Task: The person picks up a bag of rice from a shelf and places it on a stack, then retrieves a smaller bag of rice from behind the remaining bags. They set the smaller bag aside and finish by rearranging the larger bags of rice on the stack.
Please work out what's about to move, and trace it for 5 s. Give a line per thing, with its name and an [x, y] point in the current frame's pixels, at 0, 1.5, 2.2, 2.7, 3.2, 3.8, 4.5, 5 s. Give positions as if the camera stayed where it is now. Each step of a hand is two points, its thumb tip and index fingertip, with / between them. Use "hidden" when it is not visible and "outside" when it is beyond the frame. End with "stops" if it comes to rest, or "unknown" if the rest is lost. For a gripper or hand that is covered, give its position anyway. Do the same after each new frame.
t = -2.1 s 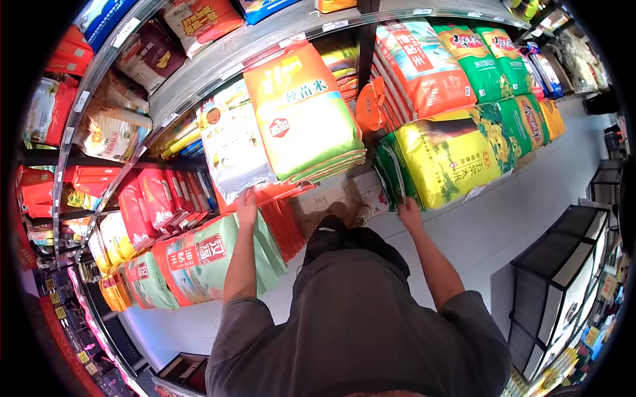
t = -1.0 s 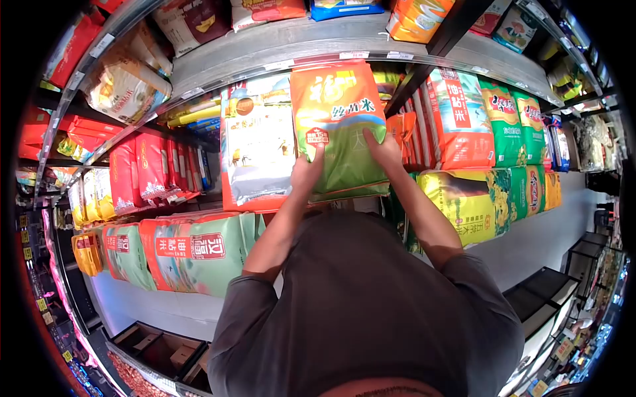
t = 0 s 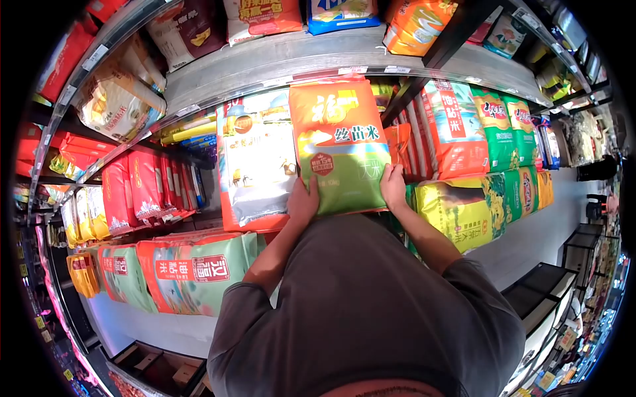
left hand: [314, 175]/[304, 180] [311, 178]/[309, 183] [311, 175]/[304, 178] [311, 172]/[305, 185] [307, 170]/[311, 177] [315, 207]/[308, 217] [313, 208]/[305, 221] [313, 209]/[311, 219]
right hand: [388, 163]/[392, 166] [384, 172]/[390, 173] [388, 171]/[392, 175] [385, 167]/[392, 171] [390, 165]/[392, 170] [389, 195]/[397, 202] stops

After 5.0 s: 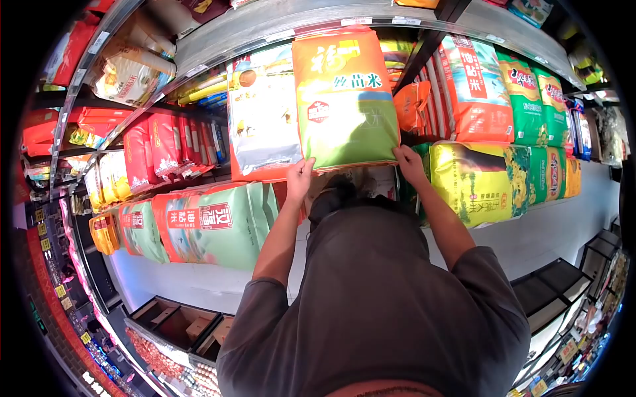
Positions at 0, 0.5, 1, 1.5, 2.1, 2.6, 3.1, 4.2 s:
left hand: [312, 157]/[311, 168] [318, 166]/[312, 169] [297, 153]/[296, 148] [313, 112]/[298, 97] [311, 110]/[300, 102] [313, 109]/[322, 119] [315, 114]/[312, 121] [316, 111]/[310, 118]
right hand: [395, 147]/[400, 155] [396, 154]/[398, 157] [406, 142]/[409, 135] [378, 104]/[393, 88] [375, 101]/[388, 113] [382, 107]/[385, 128] [380, 113]/[385, 119] [383, 112]/[387, 119]

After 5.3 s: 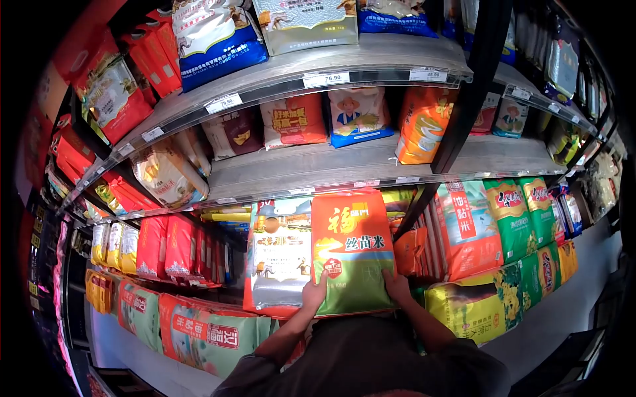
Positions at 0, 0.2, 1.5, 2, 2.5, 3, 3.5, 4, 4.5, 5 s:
left hand: [326, 269]/[320, 274] [325, 270]/[320, 276] [320, 270]/[319, 277] [321, 270]/[320, 278] [321, 269]/[319, 278] [322, 283]/[318, 286] [321, 285]/[313, 286] [316, 287]/[319, 290] [316, 288]/[314, 290] [323, 294]/[322, 296]
right hand: [385, 268]/[387, 273] [384, 269]/[388, 276] [389, 268]/[391, 277] [388, 268]/[390, 276] [387, 269]/[388, 273] [390, 273]/[389, 279] [391, 276]/[394, 281] [393, 277]/[392, 282] [392, 280]/[395, 283] [393, 287]/[395, 287]

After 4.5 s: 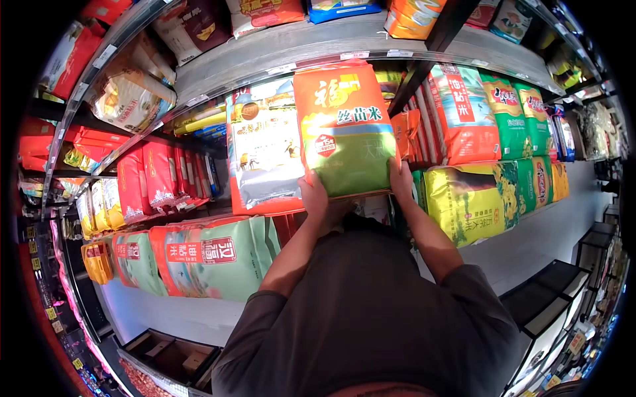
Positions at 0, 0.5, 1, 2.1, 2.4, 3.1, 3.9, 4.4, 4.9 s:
orange and green rice bag: [346, 127] [347, 131] [345, 133] [347, 133] [347, 131] [348, 131] [351, 143] stops
left hand: [310, 170]/[307, 174] [319, 175]/[317, 180] [317, 181]/[312, 182] [314, 190]/[314, 190] [315, 187]/[321, 200] [326, 179]/[326, 189] [330, 197]/[333, 205] stops
right hand: [392, 156]/[395, 161] [395, 164]/[395, 165] [393, 169]/[392, 171] [393, 168]/[391, 174] [386, 174]/[387, 174] [384, 179]/[387, 198] [388, 196]/[390, 209] stops

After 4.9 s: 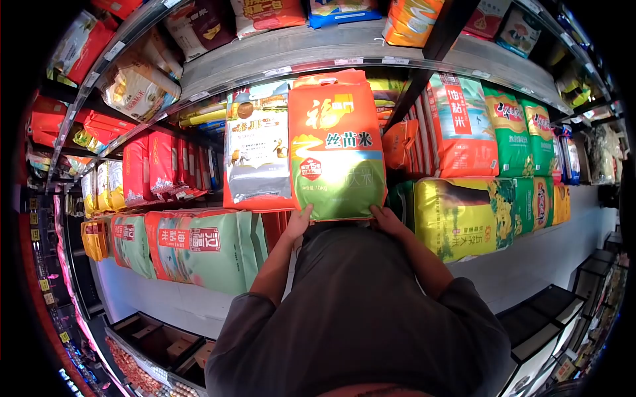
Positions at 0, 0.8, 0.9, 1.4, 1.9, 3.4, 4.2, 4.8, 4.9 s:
orange and green rice bag: [337, 150] [336, 149] [335, 148] [336, 146] [337, 156] [340, 257] [454, 315] [506, 307] [515, 299]
left hand: [311, 203]/[314, 212] [304, 162]/[296, 163] [303, 151]/[299, 155] [311, 125]/[309, 130] [313, 138]/[304, 147] [300, 260]/[302, 249] [442, 313]/[436, 298] [506, 304]/[498, 294] [516, 294]/[509, 285]
right hand: [371, 205]/[373, 219] [373, 155]/[377, 155] [371, 144]/[374, 146] [363, 117]/[365, 128] [367, 129]/[364, 141] [383, 280]/[378, 271] [471, 344]/[465, 334] [510, 334]/[503, 327] [520, 326]/[513, 319]

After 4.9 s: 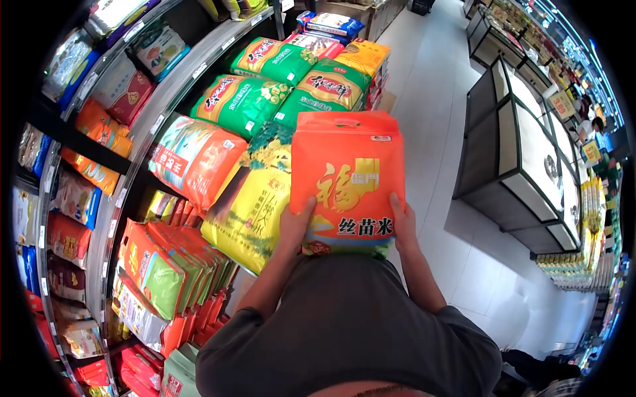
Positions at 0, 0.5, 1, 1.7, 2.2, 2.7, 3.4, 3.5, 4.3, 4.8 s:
orange and green rice bag: [348, 187] [348, 129] [325, 98] [309, 84] [308, 96] [307, 96] [307, 97] [306, 99] [313, 86] [310, 98]
left hand: [311, 196]/[308, 196] [314, 130]/[315, 133] [302, 107]/[302, 119] [305, 77]/[294, 75] [353, 235]/[357, 239] [321, 236]/[323, 237] [358, 214]/[360, 217] [366, 197]/[368, 200] [389, 153]/[387, 158] [378, 158]/[377, 163]
right hand: [394, 191]/[388, 195] [390, 127]/[385, 135] [351, 73]/[348, 83] [335, 91]/[335, 97] [311, 115]/[314, 124] [320, 135]/[319, 139] [347, 69]/[340, 70] [338, 66]/[328, 68] [339, 58]/[333, 62] [359, 80]/[349, 76]

